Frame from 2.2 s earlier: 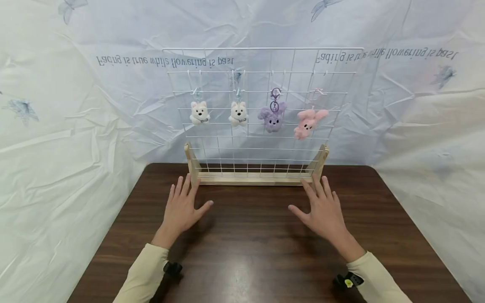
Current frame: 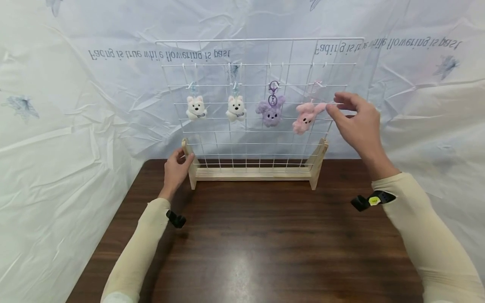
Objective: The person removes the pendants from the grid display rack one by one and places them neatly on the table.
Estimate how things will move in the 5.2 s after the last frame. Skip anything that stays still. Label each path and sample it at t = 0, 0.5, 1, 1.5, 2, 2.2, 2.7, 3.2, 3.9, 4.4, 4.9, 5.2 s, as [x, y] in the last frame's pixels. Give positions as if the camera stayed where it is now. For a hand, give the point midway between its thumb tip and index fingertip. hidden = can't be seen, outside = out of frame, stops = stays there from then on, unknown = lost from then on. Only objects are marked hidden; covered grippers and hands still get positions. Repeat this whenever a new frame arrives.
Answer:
pink plush bunny keychain: [305, 119] [305, 119] [305, 119] [303, 119] [309, 120] [311, 120] [314, 121] [316, 125] [319, 142] [316, 157] [313, 173] [311, 184]
right hand: [336, 97] [329, 88] [323, 86] [321, 86] [326, 83] [327, 82] [332, 82] [335, 85] [336, 107] [333, 127] [329, 146] [326, 158]

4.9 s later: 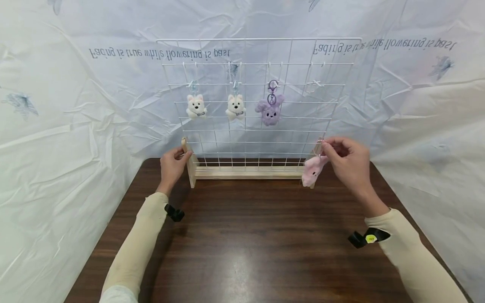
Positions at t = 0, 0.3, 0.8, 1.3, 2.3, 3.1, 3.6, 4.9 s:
pink plush bunny keychain: [311, 171] [309, 182] [308, 195] [307, 209] [302, 214] [295, 213] stops
right hand: [327, 144] [324, 156] [321, 172] [320, 187] [309, 193] [300, 190] [296, 190] [297, 186]

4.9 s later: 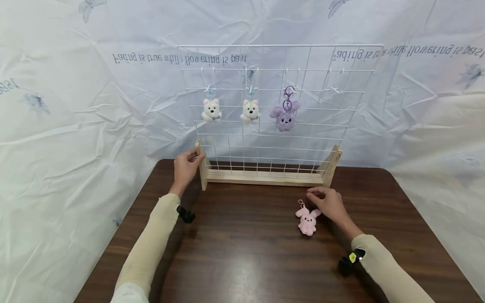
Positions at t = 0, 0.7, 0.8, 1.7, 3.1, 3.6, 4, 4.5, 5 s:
right hand: [310, 194] [314, 159] [313, 152] [307, 113] [293, 103] [293, 100] [292, 97] [295, 99] [301, 103]

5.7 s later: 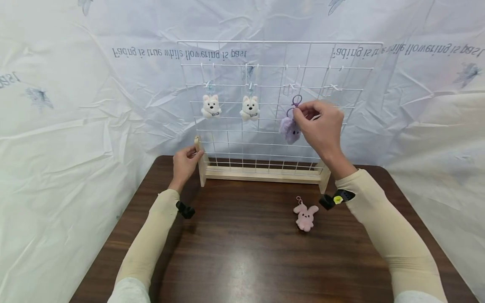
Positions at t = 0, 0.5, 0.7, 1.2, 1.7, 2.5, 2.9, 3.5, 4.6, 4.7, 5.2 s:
purple plush bunny keychain: [289, 130] [289, 142] [289, 148] [290, 160] [287, 171] [280, 190] [280, 200] [276, 212] [270, 214] [270, 211] [270, 208]
right hand: [300, 108] [298, 123] [298, 129] [296, 143] [293, 157] [287, 179] [285, 189] [281, 203] [276, 204] [275, 202] [273, 197]

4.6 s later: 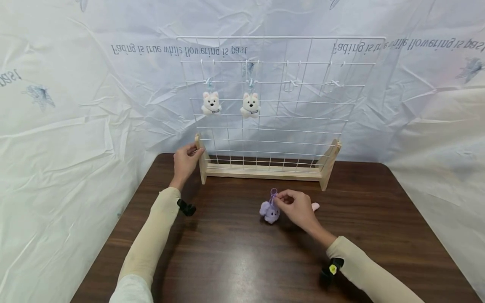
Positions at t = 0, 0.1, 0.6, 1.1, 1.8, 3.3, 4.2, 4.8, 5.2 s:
right hand: [277, 202] [276, 200] [274, 195] [273, 192] [273, 192] [278, 149] [265, 105] [258, 92] [254, 90]

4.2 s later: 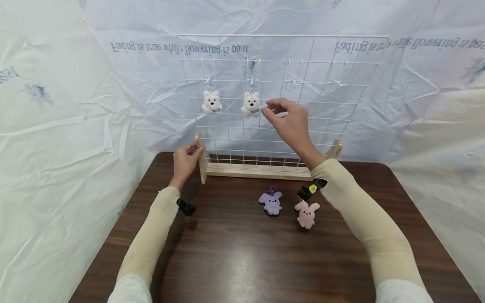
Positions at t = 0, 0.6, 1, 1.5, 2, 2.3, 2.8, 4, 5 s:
right hand: [266, 105] [259, 92] [255, 89] stops

